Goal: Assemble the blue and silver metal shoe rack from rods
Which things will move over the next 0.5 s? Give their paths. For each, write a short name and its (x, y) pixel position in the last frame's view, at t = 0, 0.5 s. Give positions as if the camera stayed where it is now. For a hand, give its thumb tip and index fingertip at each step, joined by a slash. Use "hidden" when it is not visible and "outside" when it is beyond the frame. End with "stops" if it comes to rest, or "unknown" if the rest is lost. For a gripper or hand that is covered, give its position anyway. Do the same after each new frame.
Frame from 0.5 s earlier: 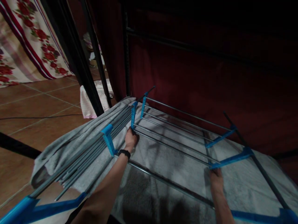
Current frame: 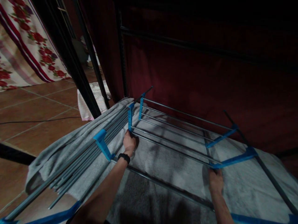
left hand: (132, 138)/(130, 131) (139, 142)/(139, 135)

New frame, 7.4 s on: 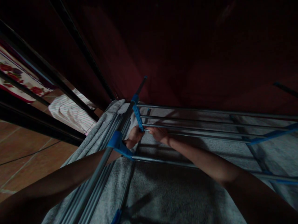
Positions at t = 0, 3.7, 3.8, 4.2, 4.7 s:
blue and silver metal shoe rack frame: (191, 140) (191, 162) (191, 162) (195, 166) (195, 164)
right hand: (149, 132)/(144, 129) (190, 117)/(182, 111) (190, 116)/(182, 111) (191, 113)/(184, 109) (190, 111)/(183, 107)

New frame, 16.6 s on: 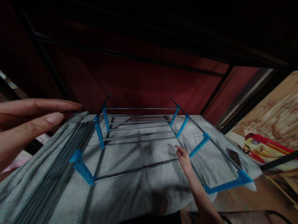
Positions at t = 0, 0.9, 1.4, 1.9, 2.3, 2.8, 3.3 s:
right hand: (178, 151)/(175, 147) (178, 183)/(174, 174) (177, 179)/(173, 170) (177, 162)/(173, 156) (179, 155)/(175, 149) (179, 141)/(179, 136) (178, 142)/(178, 135)

